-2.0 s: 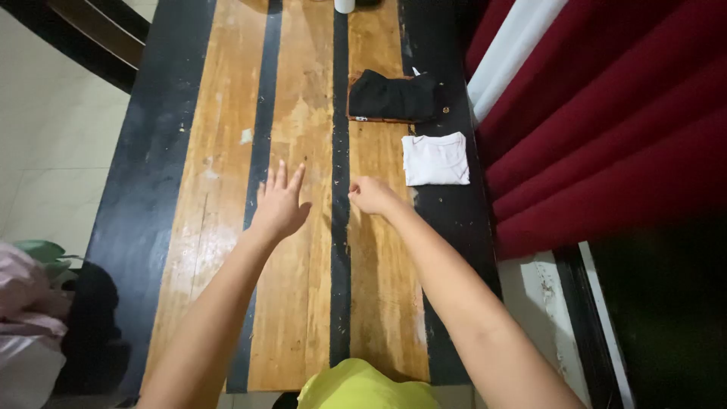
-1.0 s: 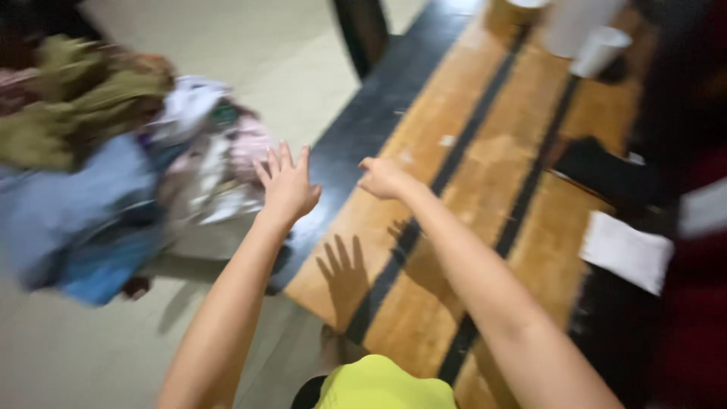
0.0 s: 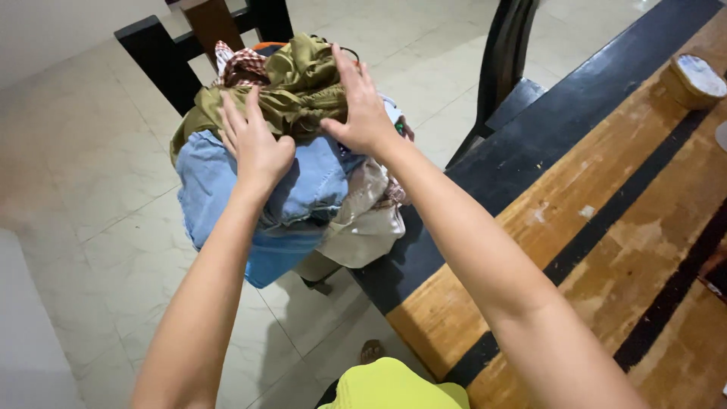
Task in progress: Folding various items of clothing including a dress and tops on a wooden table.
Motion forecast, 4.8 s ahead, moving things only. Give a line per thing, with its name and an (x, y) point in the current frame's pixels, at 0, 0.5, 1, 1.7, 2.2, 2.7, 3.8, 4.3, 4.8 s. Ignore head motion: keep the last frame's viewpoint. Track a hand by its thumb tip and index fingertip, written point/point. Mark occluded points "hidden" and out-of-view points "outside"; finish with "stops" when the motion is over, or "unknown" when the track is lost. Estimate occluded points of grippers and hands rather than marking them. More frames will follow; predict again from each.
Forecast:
olive green satin dress: (278, 97) (280, 103) (272, 106) (278, 114) (294, 104) (370, 138) (392, 160) (376, 165) (360, 146)
red and white checkered garment: (243, 66) (243, 66) (243, 66) (243, 66) (243, 66) (243, 66) (243, 66) (243, 66) (307, 21)
light gray garment: hidden hidden hidden hidden hidden hidden (324, 65) (320, 73) (264, 39)
left hand: (284, 140)/(251, 85) (305, 148)/(271, 102) (282, 147)/(278, 111) (282, 127)/(277, 112) (356, 156)/(363, 124) (392, 183)/(382, 126) (343, 114)/(341, 113) (342, 122)/(341, 119) (291, 69)/(287, 59)
right hand: (322, 121)/(336, 43) (327, 146)/(323, 120) (317, 153)/(318, 129) (346, 156)/(345, 149) (372, 158)/(367, 132) (482, 182)/(466, 169) (440, 169)/(424, 149) (377, 115)/(366, 109) (341, 63)/(334, 57)

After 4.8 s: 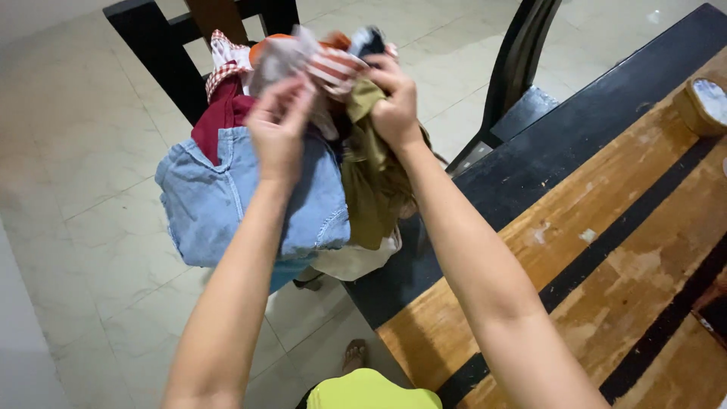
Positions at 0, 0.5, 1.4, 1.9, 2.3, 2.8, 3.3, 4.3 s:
olive green satin dress: (373, 176) (360, 188) (386, 153) (559, 222) (683, 355) outside (606, 382) (558, 382)
red and white checkered garment: (335, 68) (280, 128) (268, 117) (268, 117) hidden hidden hidden hidden
light gray garment: (282, 66) (222, 93) (222, 93) (222, 93) hidden hidden hidden hidden
left hand: (308, 93)/(304, 82) (271, 142)/(259, 114) (408, 179)/(369, 90) (455, 232)/(471, 215) (551, 285)/(561, 270) (682, 313)/(700, 313) (610, 261)/(575, 259) (524, 336)/(525, 296)
right hand: (362, 89)/(355, 82) (324, 140)/(305, 123) (409, 104)/(388, 85) (719, 172)/(689, 152) outside outside outside outside

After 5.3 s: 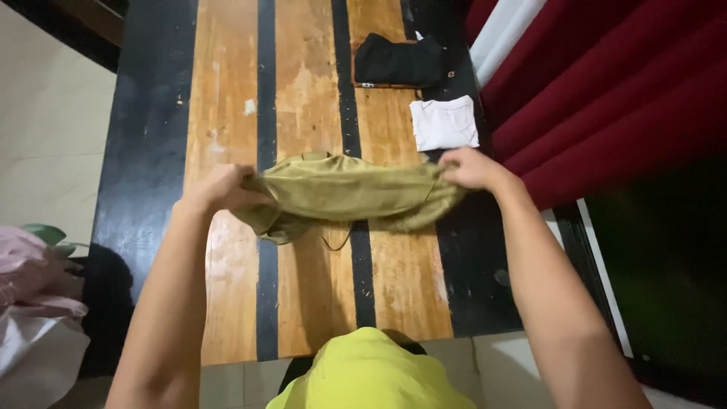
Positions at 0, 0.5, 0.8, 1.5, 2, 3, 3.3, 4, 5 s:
olive green satin dress: (346, 193) (280, 103) (284, 151) (308, 216) (314, 244) (326, 242) (336, 249) (294, 175) (295, 183)
left hand: (265, 198)/(249, 184) (87, 85)/(77, 55) (153, 205)/(155, 194) (250, 265)/(256, 262) (232, 243)/(207, 248) (261, 203)/(246, 191) (274, 225)/(265, 228) (275, 224)/(263, 220) (237, 242)/(226, 248)
right hand: (445, 174)/(440, 171) (485, 96)/(480, 82) (438, 177)/(422, 178) (420, 233)/(417, 229) (414, 220)/(429, 204) (392, 190)/(389, 164) (410, 202)/(413, 205) (358, 211)/(364, 207) (404, 184)/(406, 172)

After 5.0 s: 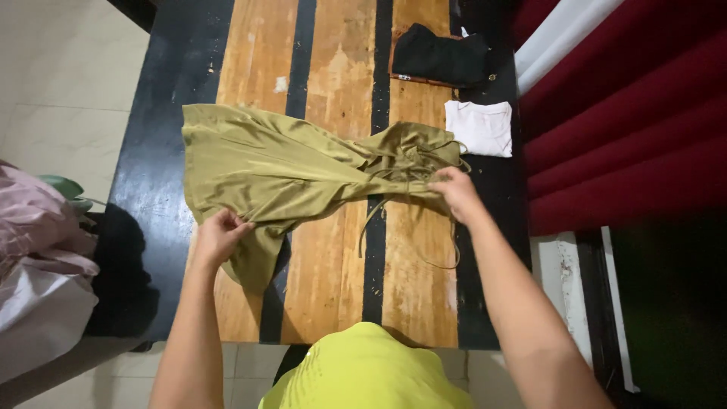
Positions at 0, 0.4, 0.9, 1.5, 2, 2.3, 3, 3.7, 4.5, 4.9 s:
olive green satin dress: (318, 170) (320, 183) (323, 186) (322, 181) (306, 158) (323, 136) (308, 107) (312, 167) (312, 177) (304, 182)
left hand: (253, 225)/(240, 230) (246, 253)/(256, 246) (253, 213)/(250, 210) (244, 196)/(237, 185) (181, 142)/(187, 130) (191, 83)/(217, 76) (189, 192)/(184, 174) (281, 219)/(260, 200) (372, 193)/(370, 194) (396, 186)/(399, 185)
right hand: (431, 185)/(434, 173) (439, 204)/(431, 203) (435, 209)/(434, 199) (422, 226)/(429, 208) (469, 138)/(464, 114) (478, 102)/(467, 86) (448, 169)/(447, 162) (416, 220)/(422, 210) (403, 202)/(416, 187) (411, 200)/(412, 188)

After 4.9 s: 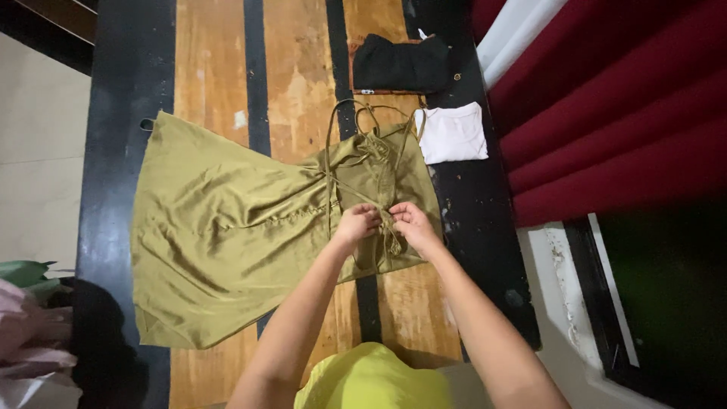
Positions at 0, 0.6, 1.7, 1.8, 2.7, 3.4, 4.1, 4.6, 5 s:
olive green satin dress: (278, 222) (278, 219) (284, 228) (285, 227) (298, 223) (285, 217) (285, 214) (288, 217) (294, 241)
left hand: (375, 211)/(378, 209) (369, 199)/(372, 205) (293, 198)/(284, 182) (298, 200)/(282, 181) (296, 203)/(267, 179) (355, 216)/(334, 183) (351, 235)/(324, 189) (311, 280)/(294, 268) (271, 321)/(263, 322)
right hand: (393, 224)/(392, 211) (382, 221)/(386, 217) (377, 203)/(378, 198) (359, 200)/(360, 185) (480, 153)/(481, 151) (396, 193)/(386, 153) (556, 143)/(556, 148) (389, 255)/(392, 238) (415, 274)/(416, 268)

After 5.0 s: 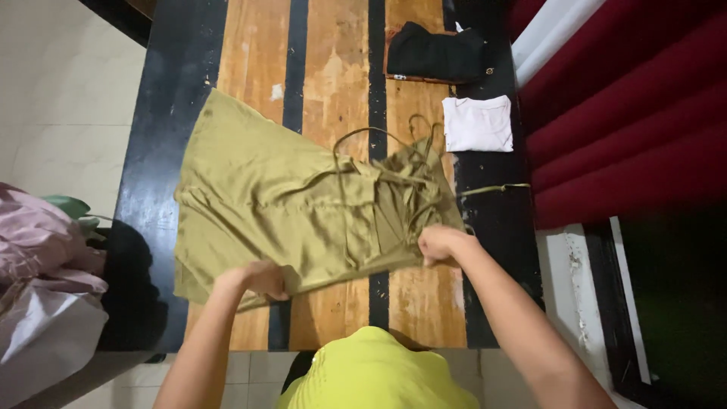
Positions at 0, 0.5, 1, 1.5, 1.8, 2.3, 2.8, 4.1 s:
olive green satin dress: (312, 216) (313, 226) (317, 213) (313, 196) (312, 190) (310, 196) stops
left hand: (284, 291)/(277, 291) (301, 170)/(292, 167) (311, 148)/(277, 128) (353, 190)/(332, 164) (351, 216)/(333, 187) (340, 254)/(328, 221) (332, 270)/(321, 237) (309, 299)/(298, 275)
right hand: (427, 258)/(429, 253) (411, 166)/(411, 161) (432, 154)/(437, 152) (387, 194)/(410, 166) (398, 219)/(417, 187) (407, 231)/(418, 202) (394, 261)/(405, 244) (413, 260)/(422, 252)

